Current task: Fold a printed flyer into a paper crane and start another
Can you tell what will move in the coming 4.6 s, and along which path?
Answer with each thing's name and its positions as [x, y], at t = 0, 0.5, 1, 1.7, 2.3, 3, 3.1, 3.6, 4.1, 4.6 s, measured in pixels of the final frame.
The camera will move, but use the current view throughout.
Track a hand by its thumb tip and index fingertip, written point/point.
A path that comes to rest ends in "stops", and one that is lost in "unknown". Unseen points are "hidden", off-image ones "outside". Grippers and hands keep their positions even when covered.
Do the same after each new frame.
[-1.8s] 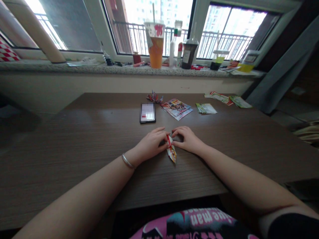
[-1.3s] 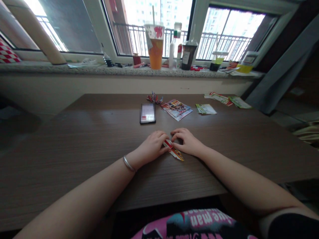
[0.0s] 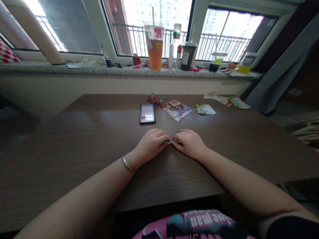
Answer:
left hand: [167, 143]/[169, 142] [171, 150]/[169, 149] [171, 150]/[172, 152] [165, 142]/[168, 139] [165, 144]/[169, 143] [165, 145]/[169, 144] [165, 145]/[169, 144] [167, 146]/[168, 145] [167, 146]/[167, 147] [167, 143]/[169, 145]
right hand: [173, 143]/[175, 144] [174, 150]/[175, 148] [176, 145]/[174, 149] [176, 145]/[171, 144] [175, 145]/[168, 141] [172, 146]/[173, 145] [173, 145]/[173, 145] [174, 145]/[173, 145] [173, 146]/[173, 146] [172, 143]/[174, 146]

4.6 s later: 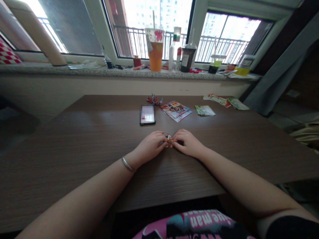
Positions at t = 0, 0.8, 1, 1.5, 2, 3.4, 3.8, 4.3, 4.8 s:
left hand: [167, 143]/[169, 146] [167, 143]/[165, 144] [167, 144]/[165, 144] [168, 144]/[165, 142] [168, 143]/[167, 139] [168, 143]/[169, 139] [168, 145]/[169, 144] stops
right hand: [172, 143]/[173, 147] [172, 143]/[175, 145] [172, 143]/[175, 145] [171, 143]/[175, 144] [170, 143]/[171, 142] [169, 143]/[167, 139] [170, 143]/[169, 140] [172, 147]/[171, 148] [173, 148]/[172, 149]

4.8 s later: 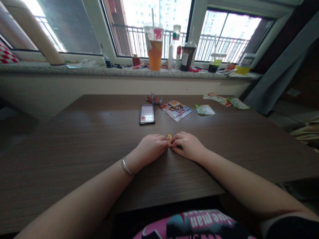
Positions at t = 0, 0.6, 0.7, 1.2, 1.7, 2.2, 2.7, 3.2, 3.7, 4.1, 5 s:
partly folded red and white flyer: [169, 140] [170, 139] [170, 139] [171, 140] [171, 140] [170, 144] [170, 145] [170, 145] [169, 146] stops
left hand: [167, 146]/[169, 147] [167, 147]/[173, 144] [166, 147]/[173, 143] [164, 148]/[175, 142] [165, 146]/[172, 143] [165, 146]/[169, 143] [167, 146]/[165, 146] [168, 146]/[166, 144] [167, 147]/[167, 145] [167, 147]/[166, 145] [167, 147]/[166, 148]
right hand: [172, 148]/[172, 149] [174, 145]/[174, 144] [174, 144]/[174, 143] [175, 141]/[174, 140] [174, 143]/[175, 143] [171, 150]/[172, 144] [173, 146]/[174, 145] [173, 144]/[174, 145] [172, 145]/[173, 147] [172, 146]/[171, 142] [172, 148]/[174, 148]

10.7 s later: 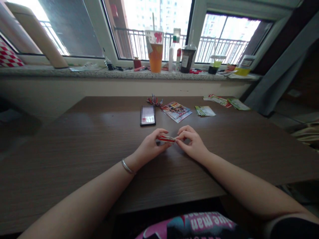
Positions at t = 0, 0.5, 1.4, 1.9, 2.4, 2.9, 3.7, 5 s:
left hand: [171, 145]/[168, 133] [171, 141]/[173, 142] [170, 141]/[167, 145] [168, 138]/[168, 142] [168, 138]/[165, 143] [156, 128]/[164, 132] [171, 145]/[171, 136] [168, 141]/[168, 142]
right hand: [176, 140]/[177, 142] [173, 141]/[176, 143] [171, 146]/[176, 149] [170, 147]/[175, 150] [170, 149]/[174, 152] [171, 146]/[173, 149] [171, 143]/[176, 147] [175, 142]/[174, 143]

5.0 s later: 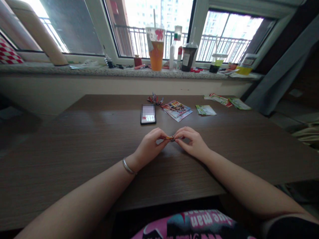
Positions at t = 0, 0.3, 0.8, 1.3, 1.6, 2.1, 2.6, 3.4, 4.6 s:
right hand: [176, 141]/[175, 141] [177, 141]/[175, 142] [179, 141]/[178, 143] [179, 142]/[181, 144] [177, 141]/[176, 142] [178, 142]/[179, 145] [177, 143]/[175, 144] [175, 142]/[175, 146] [175, 138]/[178, 138]

